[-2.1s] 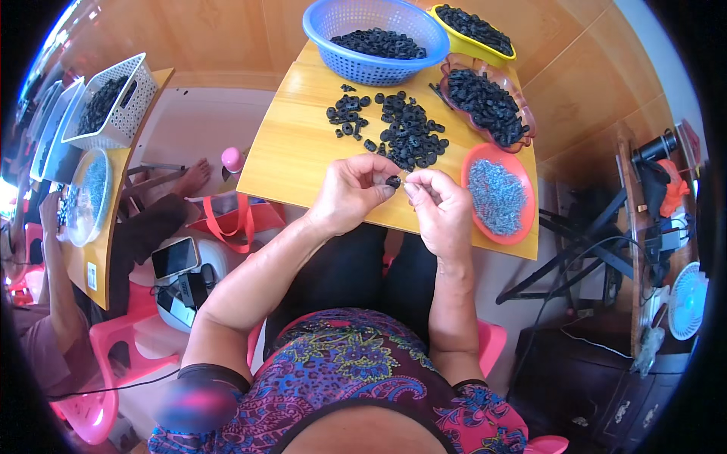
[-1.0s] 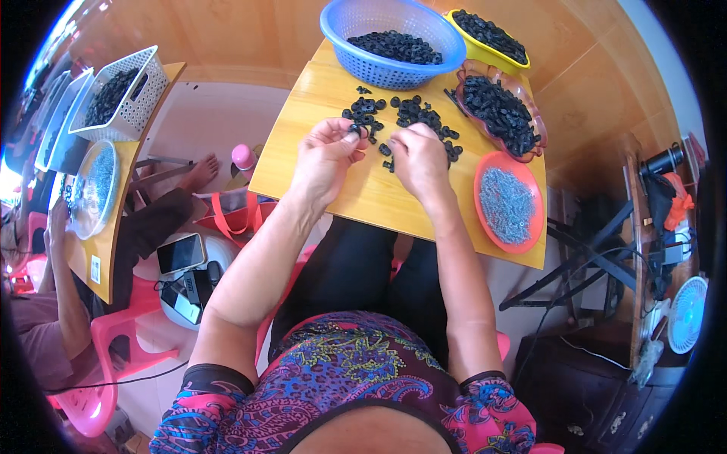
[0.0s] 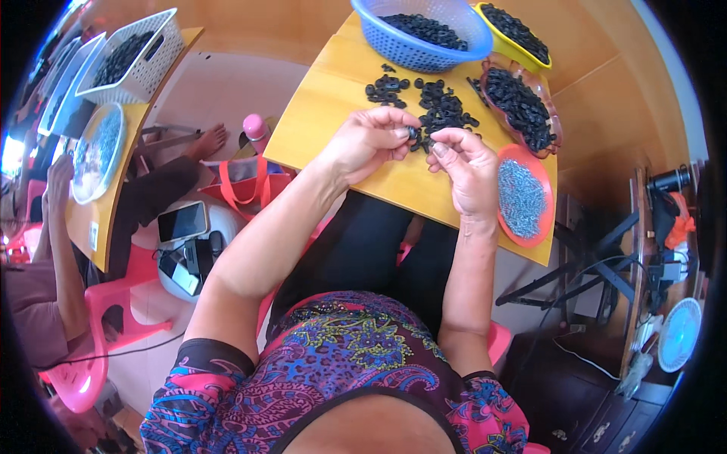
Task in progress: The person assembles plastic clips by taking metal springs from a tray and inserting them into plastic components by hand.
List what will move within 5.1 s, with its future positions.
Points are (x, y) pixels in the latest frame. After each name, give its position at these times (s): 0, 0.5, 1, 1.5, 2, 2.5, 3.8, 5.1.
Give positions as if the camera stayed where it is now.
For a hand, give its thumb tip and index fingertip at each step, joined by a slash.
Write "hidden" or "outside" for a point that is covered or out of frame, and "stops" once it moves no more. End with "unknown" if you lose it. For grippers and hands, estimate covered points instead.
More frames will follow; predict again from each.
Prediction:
black plastic clip half: (411, 134) (416, 146) (419, 148) (426, 157) hidden hidden hidden hidden
black plastic clip half: (431, 143) (424, 147) (429, 152) (432, 160) hidden hidden hidden hidden
black plastic clip half: hidden hidden hidden hidden hidden hidden (431, 161) (370, 101)
left hand: (406, 132)/(415, 123) (414, 146)/(419, 138) (421, 154)/(425, 148) (425, 157)/(428, 151) (386, 118)/(385, 112) (363, 104)/(361, 96) (421, 158)/(429, 154) (360, 98)/(370, 99)
right hand: (437, 146)/(436, 138) (428, 153)/(429, 154) (430, 158)/(435, 152) (431, 162)/(436, 158) (533, 148)/(533, 145) (510, 185)/(511, 181) (452, 172)/(455, 164) (395, 121)/(394, 114)

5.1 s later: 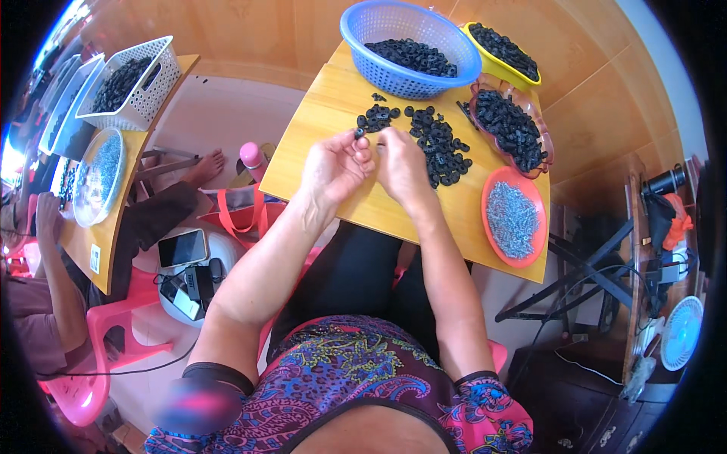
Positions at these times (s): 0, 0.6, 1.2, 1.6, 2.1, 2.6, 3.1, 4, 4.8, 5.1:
black plastic clip half: (359, 134) (392, 159) (400, 166) (411, 177) hidden hidden hidden hidden hidden hidden
black plastic clip half: hidden (400, 160) (403, 170) (415, 180) hidden hidden hidden hidden hidden hidden
black plastic clip half: hidden hidden hidden hidden hidden hidden hidden (423, 192) (422, 215) (414, 233)
left hand: (349, 131)/(359, 132) (385, 156)/(391, 151) (396, 165)/(400, 157) (407, 175)/(414, 172) (388, 162)/(388, 156) (361, 109)/(360, 96) (377, 131)/(385, 122) (423, 200)/(429, 184) (419, 221)/(422, 215) (412, 239)/(418, 233)
right hand: (384, 151)/(384, 145) (404, 164)/(406, 164) (407, 174)/(409, 170) (414, 184)/(417, 182) (528, 161)/(535, 154) (500, 204)/(497, 190) (504, 205)/(505, 199) (454, 207)/(456, 197) (436, 206)/(441, 199) (418, 167)/(417, 161)

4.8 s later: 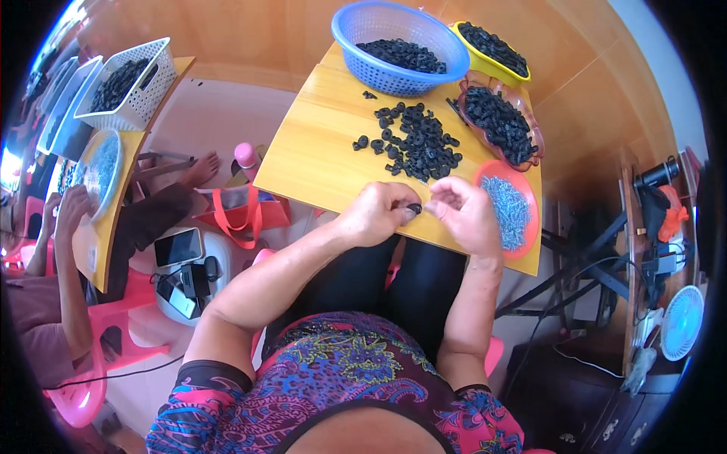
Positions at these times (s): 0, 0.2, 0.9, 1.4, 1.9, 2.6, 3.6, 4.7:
black plastic clip half: (413, 208) (407, 226) (400, 190) (403, 188) (400, 190) (407, 202) hidden hidden
black plastic clip half: hidden hidden hidden (418, 189) (407, 194) (413, 207) hidden hidden
black plastic clip half: (362, 141) (362, 141) (362, 141) (362, 141) (362, 141) (362, 141) (362, 141) (379, 151)
left hand: (411, 213)/(414, 207) (404, 231)/(410, 226) (402, 195)/(406, 193) (403, 190)/(411, 182) (403, 192)/(407, 187) (407, 202)/(408, 202) (342, 141)/(337, 130) (374, 160)/(380, 145)
right hand: (427, 198)/(432, 191) (409, 161)/(408, 156) (410, 156)/(403, 149) (423, 195)/(420, 188) (415, 196)/(413, 194) (415, 209)/(416, 202) (506, 184)/(509, 176) (507, 199)/(509, 189)

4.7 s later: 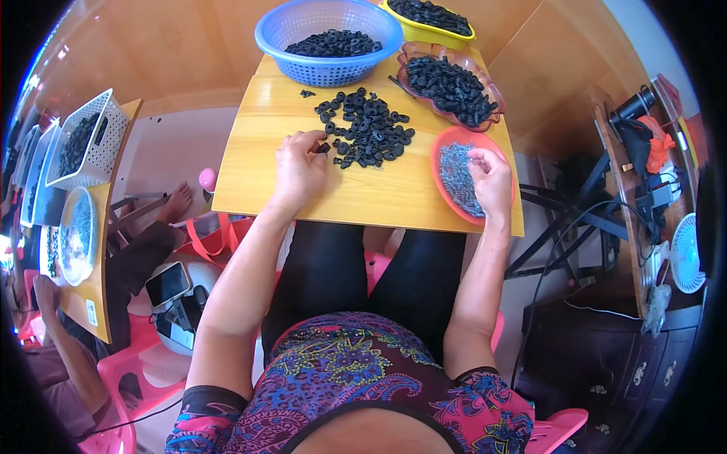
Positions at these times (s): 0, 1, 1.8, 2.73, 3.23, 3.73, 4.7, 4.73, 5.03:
black plastic clip half: (323, 148) (319, 151) (354, 180) (281, 128) (333, 164) (335, 168) (342, 178) (342, 177) hidden
small metal spring: hidden (392, 167) (367, 176) hidden hidden hidden hidden hidden hidden
black plastic clip half: hidden hidden hidden (321, 164) (356, 161) (347, 168) (353, 178) (353, 178) hidden
left hand: (322, 157)/(325, 141) (324, 157)/(327, 147) (358, 186)/(364, 174) (281, 132)/(285, 124) (332, 164)/(340, 155) (340, 169)/(345, 161) (347, 177)/(350, 173) (349, 177)/(351, 175) (343, 163)/(338, 138)
right hand: (472, 163)/(471, 153) (399, 171)/(399, 161) (372, 177)/(372, 173) (329, 163)/(321, 158) (361, 166)/(360, 160) (352, 171)/(352, 166) (352, 178)/(353, 173) (351, 178)/(353, 174) (405, 139)/(401, 138)

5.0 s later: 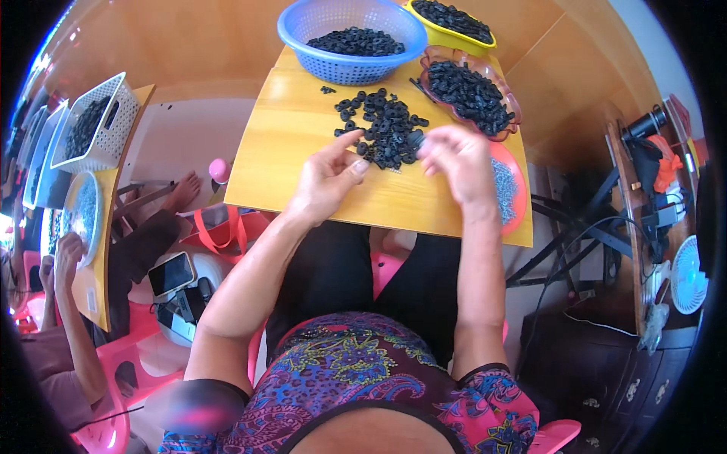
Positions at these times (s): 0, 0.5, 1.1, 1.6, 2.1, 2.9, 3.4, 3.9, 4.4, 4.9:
black plastic clip half: hidden hidden hidden (357, 147) (357, 159) (369, 166) (368, 163) (361, 159) (374, 172) (380, 184)
small metal spring: hidden hidden hidden hidden hidden hidden (412, 178) (412, 171) (398, 174) (386, 182)
left hand: (367, 164)/(362, 137) (342, 164)/(339, 152) (359, 152)/(361, 141) (359, 154)/(357, 147) (359, 166)/(358, 158) (374, 174)/(375, 165) (370, 169)/(369, 159) (365, 165)/(365, 155) (379, 178)/(382, 164) (381, 190)/(385, 181)
right hand: (430, 145)/(425, 143) (490, 161)/(491, 149) (476, 177)/(470, 165) (478, 178)/(475, 164) (477, 173)/(474, 167) (488, 171)/(487, 165) (432, 179)/(430, 169) (419, 177)/(421, 172) (405, 181)/(408, 184) (391, 180)/(392, 185)

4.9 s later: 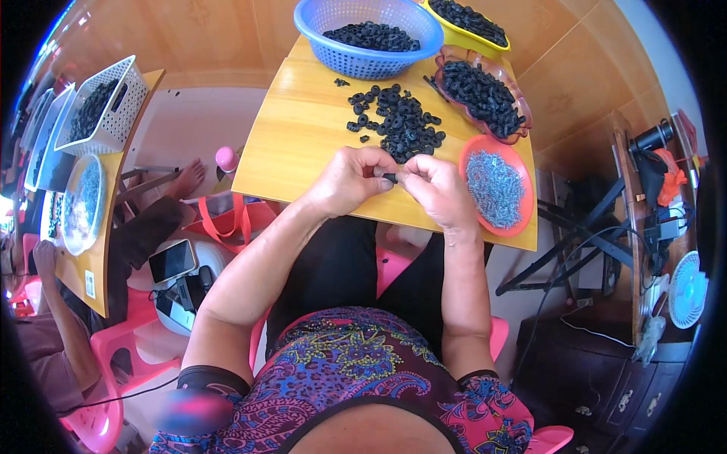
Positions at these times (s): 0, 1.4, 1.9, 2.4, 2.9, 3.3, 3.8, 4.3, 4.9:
black plastic clip half: (390, 178) (367, 139) (388, 166) (382, 167) (389, 171) (415, 139) hidden hidden hidden
black plastic clip half: hidden (403, 151) (396, 166) (389, 170) (394, 172) (418, 141) hidden hidden hidden
left hand: (391, 184)/(395, 175) (364, 142)/(365, 136) (386, 168)/(390, 161) (385, 174)/(388, 167) (389, 176)/(391, 170) (381, 154)/(379, 136) (348, 144)/(346, 134) (348, 153)/(355, 140) (356, 137)/(360, 133)
right hand: (401, 175)/(401, 180) (408, 153)/(402, 146) (402, 170)/(403, 164) (396, 172)/(399, 172) (397, 175)/(399, 168) (429, 147)/(430, 145) (444, 153)/(447, 143) (426, 166)/(428, 151) (430, 166)/(431, 160)

